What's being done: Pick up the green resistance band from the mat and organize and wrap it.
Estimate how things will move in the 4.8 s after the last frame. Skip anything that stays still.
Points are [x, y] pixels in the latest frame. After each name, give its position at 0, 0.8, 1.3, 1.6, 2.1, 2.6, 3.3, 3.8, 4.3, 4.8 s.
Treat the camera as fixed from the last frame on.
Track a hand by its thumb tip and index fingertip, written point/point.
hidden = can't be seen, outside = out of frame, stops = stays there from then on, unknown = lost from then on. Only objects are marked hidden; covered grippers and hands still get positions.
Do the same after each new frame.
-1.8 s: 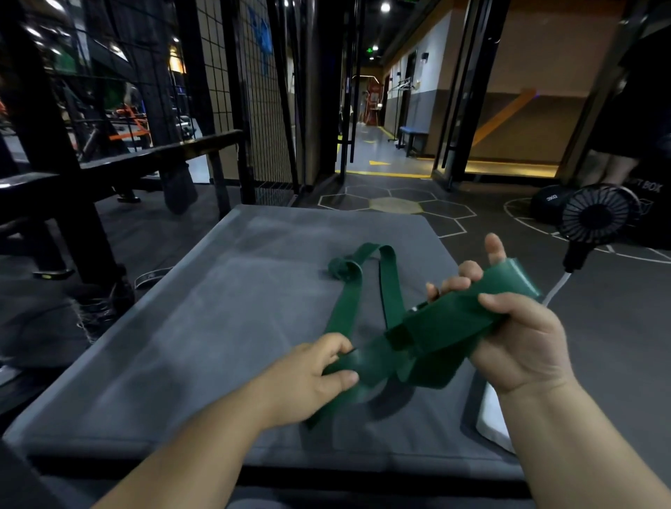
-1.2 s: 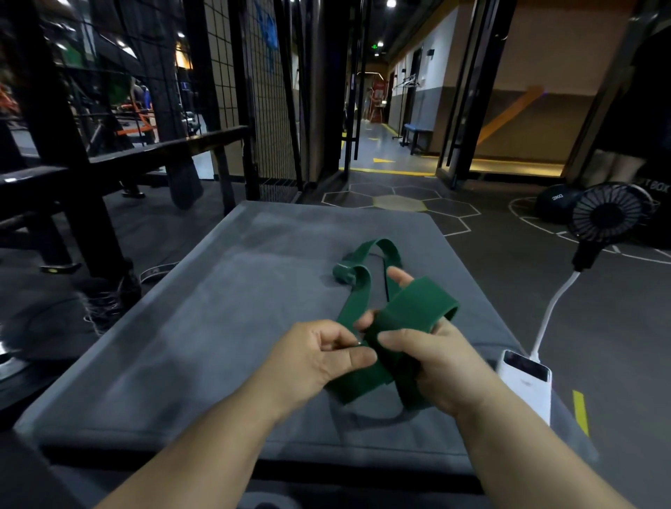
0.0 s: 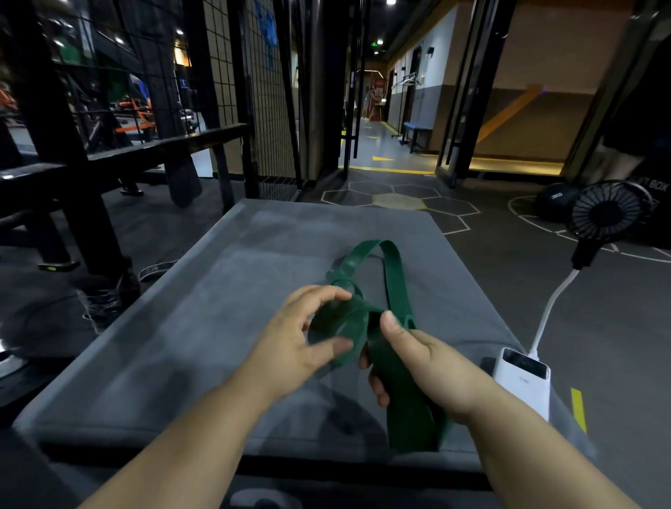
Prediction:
green resistance band: [377, 336] [378, 359] [416, 368] [432, 347] [432, 329] [426, 321] [416, 316] [405, 326] [379, 335] [400, 336]
left hand: [356, 342]/[358, 297] [363, 340]/[339, 359] [361, 323]/[390, 339] [408, 361]/[404, 344] [378, 317]/[376, 340] [361, 345]/[361, 341] [328, 341]/[308, 321] [365, 345]/[367, 356] [344, 361]/[370, 343] [367, 329]/[348, 317]
right hand: [377, 311]/[363, 376] [395, 426]/[356, 429] [428, 335]/[394, 333] [424, 312]/[395, 282] [433, 316]/[402, 274] [474, 264]/[452, 233] [465, 246]/[462, 216] [411, 267]/[418, 243] [348, 325]/[340, 311] [347, 374]/[367, 321]

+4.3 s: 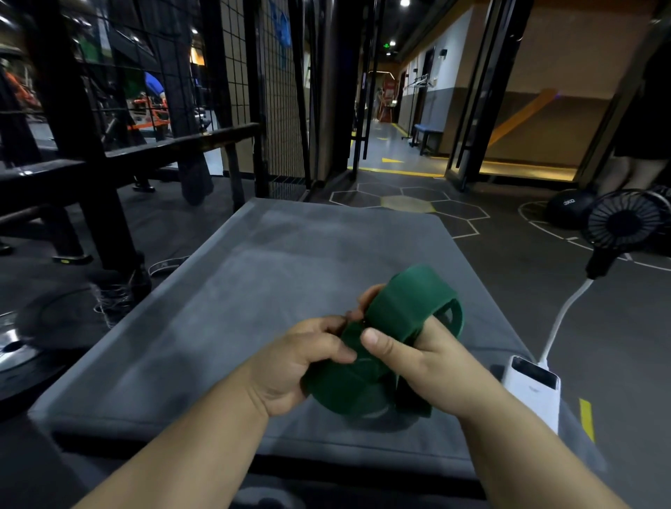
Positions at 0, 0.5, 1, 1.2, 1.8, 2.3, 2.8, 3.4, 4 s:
green resistance band: [390, 338] [410, 340] [418, 337] [427, 332] [421, 346] [426, 342] [388, 357] [373, 381] [380, 397]
left hand: [354, 363]/[380, 346] [377, 332]/[359, 319] [357, 355]/[356, 314] [293, 299]/[308, 296] [346, 363]/[323, 325] [317, 312]/[319, 311] [329, 275]/[320, 272] [317, 293]/[324, 311] [357, 324]/[362, 325]
right hand: [360, 328]/[352, 313] [357, 376]/[377, 324] [387, 367]/[400, 316] [413, 375]/[424, 315] [407, 337]/[418, 313] [434, 312]/[425, 303] [395, 376]/[365, 362] [370, 413]/[350, 414] [384, 416]/[353, 418]

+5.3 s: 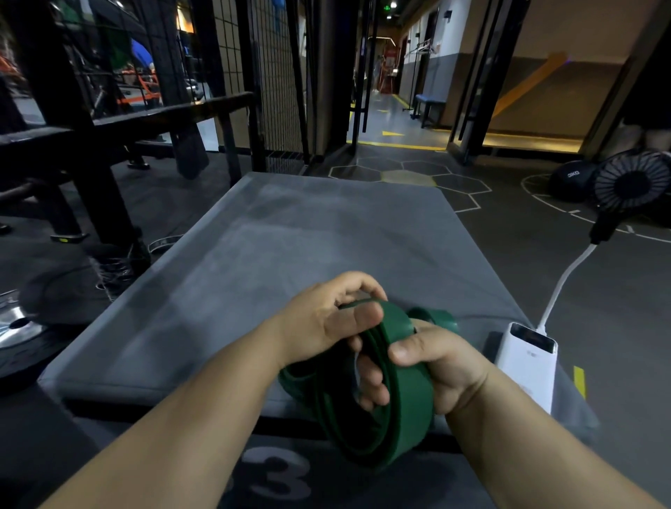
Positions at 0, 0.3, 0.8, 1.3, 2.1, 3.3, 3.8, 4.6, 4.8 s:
green resistance band: [377, 383] [398, 364] [433, 300] [458, 292] [422, 320] [393, 322] [386, 336] [409, 321] [422, 309]
left hand: [394, 314]/[385, 303] [378, 334]/[387, 304] [332, 275]/[355, 305] [340, 277]/[323, 278] [375, 350]/[375, 316] [361, 320]/[347, 298] [350, 329]/[344, 290] [356, 300]/[345, 298] [323, 292]/[330, 278]
right hand: [389, 360]/[352, 349] [419, 316]/[378, 316] [523, 208]/[496, 205] [569, 203]/[544, 201] [492, 221]/[476, 220] [360, 290]/[381, 253] [367, 316]/[366, 295] [383, 283]/[392, 270] [434, 261]/[418, 263]

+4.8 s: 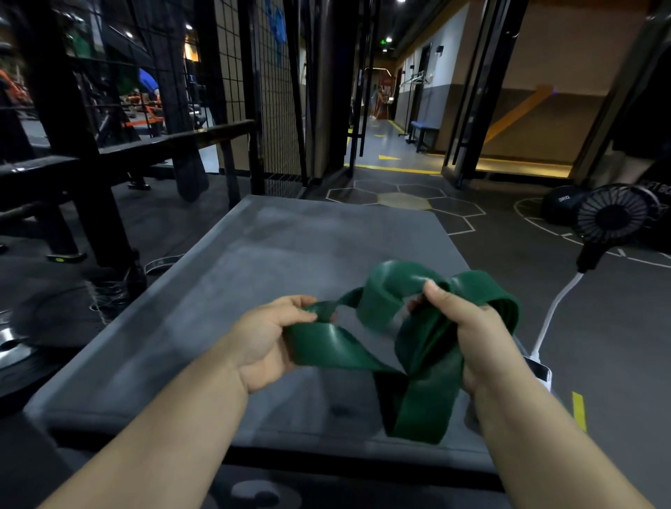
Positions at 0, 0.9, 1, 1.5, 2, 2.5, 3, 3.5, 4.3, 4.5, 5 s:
green resistance band: [414, 336] [450, 339] [449, 333] [433, 327] [432, 337] [437, 346] [420, 348] [430, 340] [415, 333] [414, 326] [399, 343]
left hand: [318, 318]/[324, 304] [339, 372]/[320, 349] [329, 351]/[313, 329] [263, 263]/[260, 273] [282, 279]/[278, 294] [302, 315]/[304, 279] [353, 382]/[351, 313] [338, 342]/[326, 323] [276, 285]/[274, 287] [286, 292]/[275, 256] [394, 394]/[376, 317]
right hand: [425, 290]/[410, 291] [473, 266]/[469, 294] [474, 267]/[471, 294] [450, 280]/[454, 302] [444, 284]/[452, 311] [440, 291]/[437, 313] [423, 296]/[413, 313] [448, 305]/[453, 313] [434, 304]/[428, 297] [430, 307]/[424, 296] [381, 326]/[384, 306]

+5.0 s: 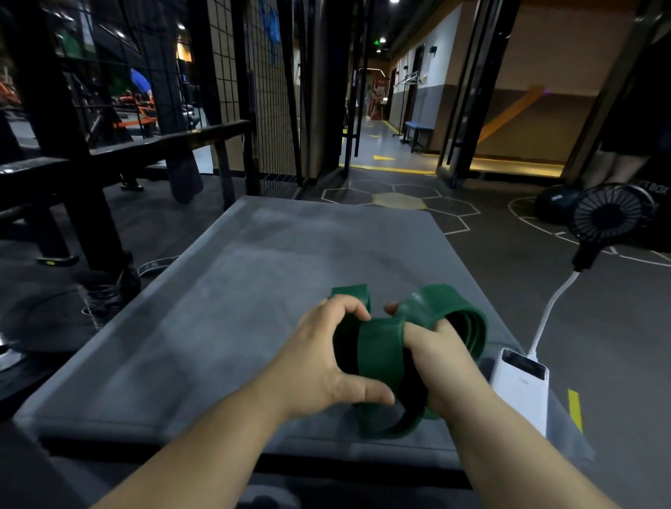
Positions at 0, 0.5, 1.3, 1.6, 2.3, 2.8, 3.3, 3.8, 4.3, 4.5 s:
green resistance band: [398, 346] [394, 357] [425, 337] [424, 329] [405, 349] [366, 358] [366, 375] [360, 400] [367, 434] [382, 423]
left hand: [394, 398]/[375, 320] [377, 342]/[345, 334] [385, 356]/[386, 363] [374, 372]/[368, 331] [322, 312]/[331, 301] [338, 282]/[333, 313] [322, 296]/[341, 303] [351, 290]/[329, 324] [386, 348]/[380, 292] [375, 317]/[400, 332]
right hand: [380, 329]/[382, 309] [378, 316]/[376, 316] [418, 288]/[423, 291] [425, 290]/[429, 286] [395, 328]/[395, 318] [368, 391]/[348, 366] [373, 408]/[353, 385] [382, 446]/[364, 418] [403, 483]/[366, 451] [428, 448]/[367, 432]

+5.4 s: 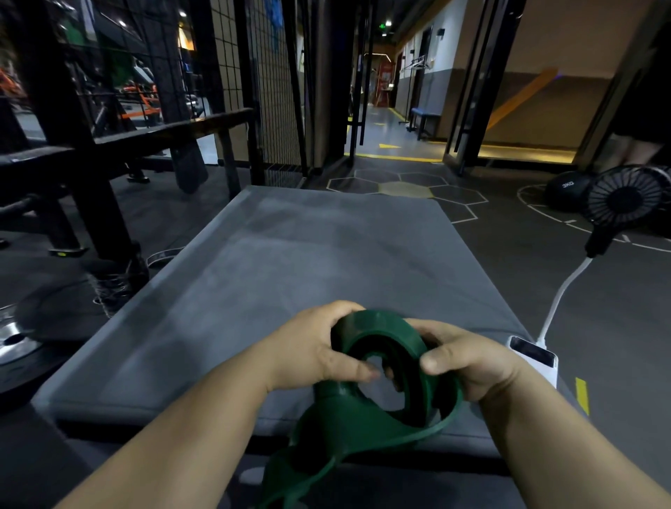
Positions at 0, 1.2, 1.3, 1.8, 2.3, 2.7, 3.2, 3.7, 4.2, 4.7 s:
green resistance band: [372, 394] [373, 391] [376, 381] [368, 388] [378, 398] [388, 341] [400, 334] [402, 314] [402, 322] [404, 333]
left hand: [375, 377]/[375, 324] [380, 391]/[367, 330] [375, 382]/[369, 329] [363, 366]/[362, 335] [371, 372]/[380, 326] [353, 337]/[346, 321] [329, 335]/[321, 328] [309, 286]/[312, 293] [346, 338]/[340, 267] [352, 345]/[360, 258]
right hand: [402, 367]/[359, 350] [380, 365]/[382, 340] [384, 353]/[383, 333] [387, 370]/[377, 342] [405, 365]/[380, 361] [428, 316]/[412, 319] [441, 277]/[433, 293] [464, 263]/[451, 279] [420, 289]/[412, 298] [408, 294]/[405, 306]

